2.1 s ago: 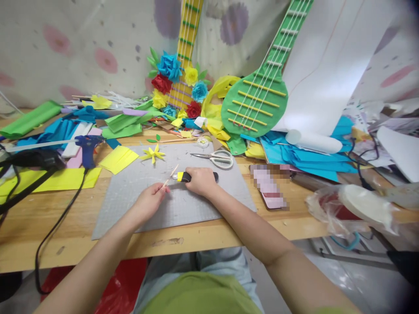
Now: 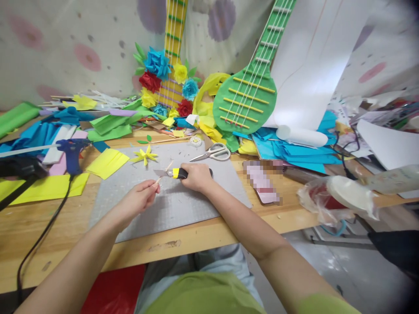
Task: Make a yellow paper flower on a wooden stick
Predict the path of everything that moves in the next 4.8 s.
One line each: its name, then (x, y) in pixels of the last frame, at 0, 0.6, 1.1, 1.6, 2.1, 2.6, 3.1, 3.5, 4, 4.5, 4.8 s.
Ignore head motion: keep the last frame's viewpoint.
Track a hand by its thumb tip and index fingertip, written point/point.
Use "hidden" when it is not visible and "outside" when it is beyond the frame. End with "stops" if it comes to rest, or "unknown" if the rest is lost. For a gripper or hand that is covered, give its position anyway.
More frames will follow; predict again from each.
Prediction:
thin wooden stick: (154, 186) (150, 188) (142, 195) (160, 193) (151, 199) (146, 202) (154, 198) (153, 193) (157, 191) (152, 194) (156, 190)
black and yellow utility knife: (185, 174) (186, 173) (192, 167) (188, 171) (180, 179) (205, 158) (194, 163) (187, 171) (186, 169) (194, 164) (184, 172)
left hand: (161, 185)/(159, 192) (153, 188)/(147, 195) (152, 180)/(157, 183) (170, 180)/(169, 185) (160, 185)/(158, 190) (157, 188)/(153, 194) (165, 184)/(164, 189) (164, 179)/(163, 183) (168, 177)/(167, 181) (166, 178)/(164, 183) (168, 177)/(167, 181)
right hand: (182, 178)/(181, 173) (189, 174)/(187, 170) (189, 170)/(189, 167) (187, 174)/(186, 170) (179, 183)/(178, 178) (202, 159)/(204, 157) (189, 169)/(190, 167) (184, 174)/(185, 170) (182, 173)/(182, 169) (191, 167)/(191, 163) (182, 175)/(181, 172)

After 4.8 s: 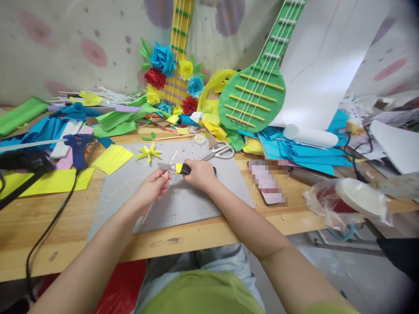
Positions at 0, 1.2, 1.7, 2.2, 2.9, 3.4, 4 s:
thin wooden stick: (160, 187) hidden (153, 185) (157, 189) (158, 187) (159, 184) (151, 185)
black and yellow utility knife: (187, 169) (188, 166) (205, 159) (190, 165) (188, 169) (190, 168) (223, 145)
right hand: (186, 173)/(185, 169) (186, 171)/(186, 168) (201, 162)/(202, 159) (190, 166)/(191, 163) (186, 173)/(186, 169) (188, 172)/(187, 169) (217, 148)/(218, 145)

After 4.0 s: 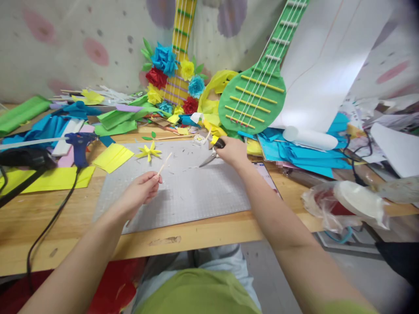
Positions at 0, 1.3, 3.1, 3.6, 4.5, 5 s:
thin wooden stick: (151, 184) (158, 188) hidden (163, 178) stops
black and yellow utility knife: (223, 145) (212, 153) (193, 165) (208, 155) (188, 168) (189, 170)
right hand: (217, 148)/(218, 145) (208, 156)/(208, 155) (190, 168)/(190, 166) (204, 158)/(205, 156) (188, 168)/(188, 165) (187, 173)/(187, 170)

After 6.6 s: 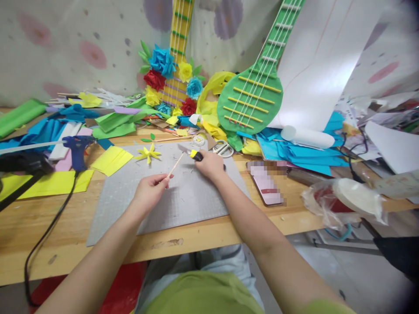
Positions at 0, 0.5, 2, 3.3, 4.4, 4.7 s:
thin wooden stick: (164, 182) (163, 182) (161, 178) (169, 180) (166, 187) (164, 194)
black and yellow utility knife: (201, 158) (203, 156) (189, 168) (194, 169) (192, 172) (208, 158)
left hand: (172, 178)/(172, 180) (172, 178)/(174, 176) (168, 175)/(169, 172) (177, 169)/(179, 173) (173, 175)/(177, 177) (170, 181)/(174, 184)
right hand: (197, 162)/(198, 160) (198, 160)/(198, 157) (188, 171)/(188, 168) (192, 171)/(192, 168) (189, 175)/(189, 173) (203, 162)/(203, 161)

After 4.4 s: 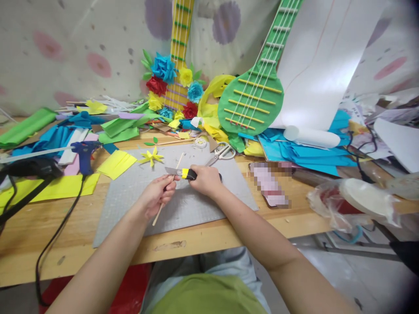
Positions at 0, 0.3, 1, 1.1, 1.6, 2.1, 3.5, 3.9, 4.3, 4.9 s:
thin wooden stick: (168, 189) (166, 196) (165, 179) (163, 174) (169, 172) (184, 158) hidden (245, 145) (247, 146) (240, 152)
black and yellow utility knife: (193, 174) (209, 159) (198, 141) (198, 141) (190, 138) stops
white-handled scissors: (219, 154) (219, 154) (219, 154) (219, 154) (219, 154) (219, 154) (216, 157) (218, 155) (224, 125) (222, 137)
yellow star-shaped paper flower: (152, 157) (152, 157) (152, 157) (152, 157) (152, 157) (152, 157) (174, 163) stops
left hand: (175, 178)/(179, 180) (172, 183)/(176, 186) (173, 169)/(174, 160) (169, 158)/(170, 158) (164, 151)/(165, 152) (185, 144)/(184, 142) (176, 162)/(168, 153) (203, 160)/(204, 155) (213, 149)/(219, 150) (210, 187)/(206, 170)
right hand: (191, 177)/(191, 176) (205, 164)/(205, 163) (195, 147)/(197, 139) (195, 147)/(197, 139) (184, 142)/(184, 133) (182, 144)/(176, 149) (224, 158)/(219, 149) (227, 154)/(220, 148) (227, 137)/(226, 137) (225, 145)/(225, 147)

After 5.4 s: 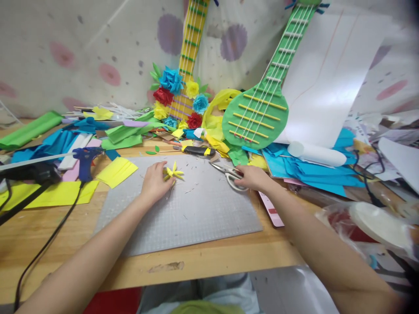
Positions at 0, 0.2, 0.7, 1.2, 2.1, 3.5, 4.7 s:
thin wooden stick: (228, 169) (222, 170) (207, 173) (238, 172) (226, 174) (225, 177) (206, 176)
white-handled scissors: (230, 175) (228, 171) (239, 173) stops
yellow star-shaped paper flower: (174, 174) (177, 171) (186, 163) (225, 155) (214, 160) (213, 163) (189, 166)
left hand: (175, 176)/(168, 162) (176, 175)/(170, 161) (191, 168)/(178, 155) (210, 172)/(209, 160) (196, 176)/(194, 164) (197, 188)/(202, 176) (132, 198)/(131, 182)
right hand: (236, 180)/(237, 176) (235, 174)/(237, 168) (189, 159)/(191, 162) (232, 154)/(232, 156) (219, 157)/(221, 161) (216, 160)/(220, 163) (194, 163)/(196, 164)

